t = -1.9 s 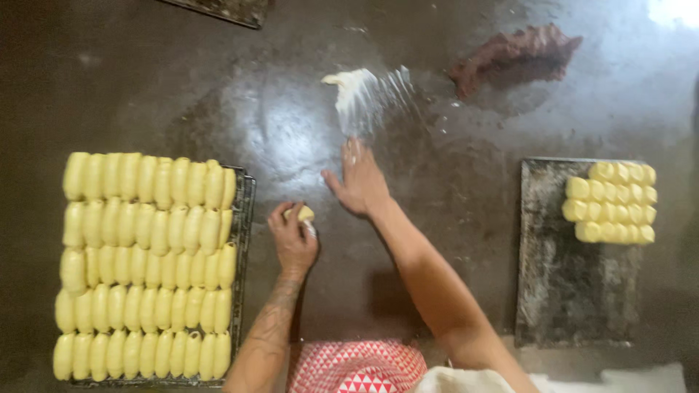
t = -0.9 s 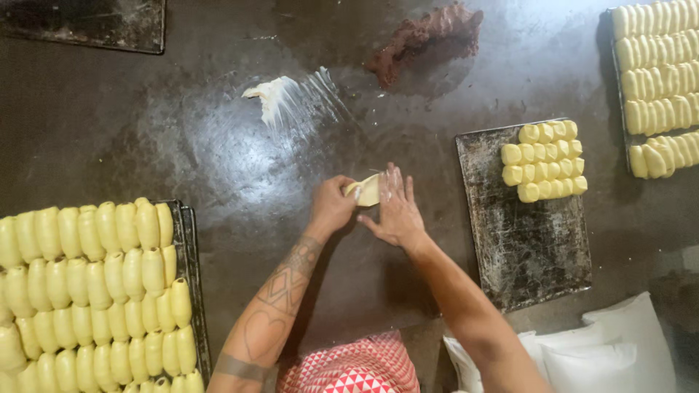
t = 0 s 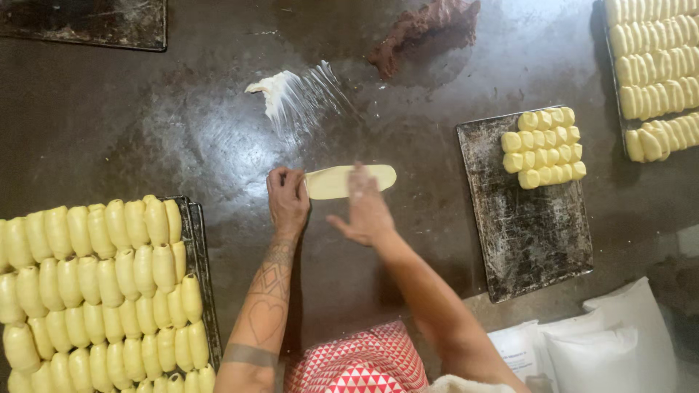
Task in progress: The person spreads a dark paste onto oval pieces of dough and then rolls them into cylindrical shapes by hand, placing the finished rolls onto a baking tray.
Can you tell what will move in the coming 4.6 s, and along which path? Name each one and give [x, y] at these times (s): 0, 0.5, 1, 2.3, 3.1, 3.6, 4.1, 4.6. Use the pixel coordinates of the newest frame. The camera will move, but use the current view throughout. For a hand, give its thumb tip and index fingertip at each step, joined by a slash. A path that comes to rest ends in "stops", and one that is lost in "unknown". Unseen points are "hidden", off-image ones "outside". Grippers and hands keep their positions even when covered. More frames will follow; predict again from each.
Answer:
yellow dough piece: [347, 181] [344, 183] [325, 175] stops
yellow dough piece: [513, 162] [513, 162] [496, 160] [246, 230] [373, 204] [379, 201] [347, 206] [335, 202]
left hand: [303, 184]/[301, 174] [347, 181]/[343, 163] [484, 165]/[484, 160] [251, 234]/[234, 224] [370, 205]/[366, 195] [354, 208]/[352, 199] [312, 212]/[308, 203] [278, 207]/[278, 201]
right hand: [329, 220]/[352, 171] [437, 254]/[452, 228] [474, 270]/[482, 251] [291, 193]/[297, 151] [365, 242]/[383, 192] [341, 240]/[355, 193] [315, 246]/[326, 197] [380, 219]/[399, 184]

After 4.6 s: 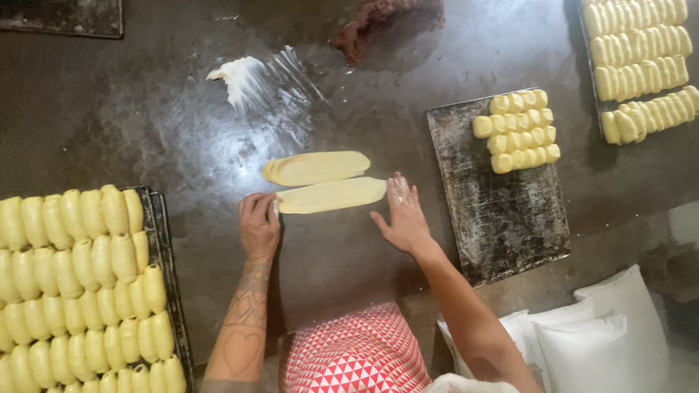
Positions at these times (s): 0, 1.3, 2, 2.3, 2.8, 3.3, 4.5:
yellow dough piece: [330, 195] [301, 197] stops
yellow dough piece: [483, 127] [211, 236] [197, 246] [249, 230] [360, 213] [359, 219] [328, 221]
left hand: [274, 201]/[274, 195] [205, 234]/[194, 228] [207, 244]/[186, 238] [253, 233]/[244, 226] [358, 215]/[357, 209] [347, 224]/[346, 218] [286, 215]/[283, 202]
right hand: [377, 214]/[395, 178] [323, 195]/[328, 144] [247, 182]/[256, 138] [360, 249]/[361, 209] [353, 247]/[367, 201] [350, 246]/[373, 199] [397, 242]/[417, 211]

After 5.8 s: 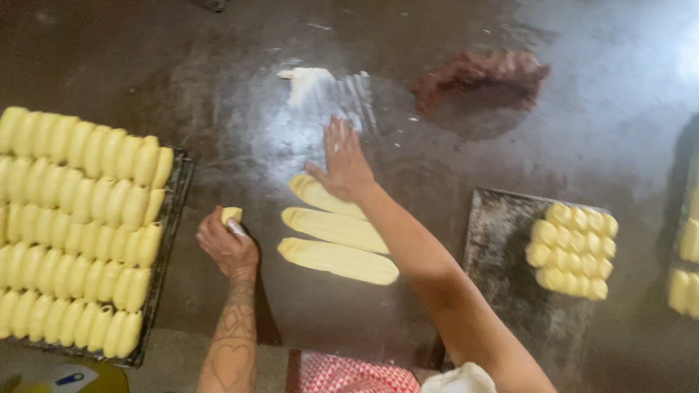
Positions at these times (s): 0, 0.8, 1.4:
yellow dough piece: [230, 216] [228, 219] [372, 287]
left hand: [233, 223]/[220, 212] [239, 221]/[226, 206] [378, 282]/[380, 272]
right hand: [308, 169]/[331, 126] [316, 233]/[336, 196] [365, 317]/[392, 280]

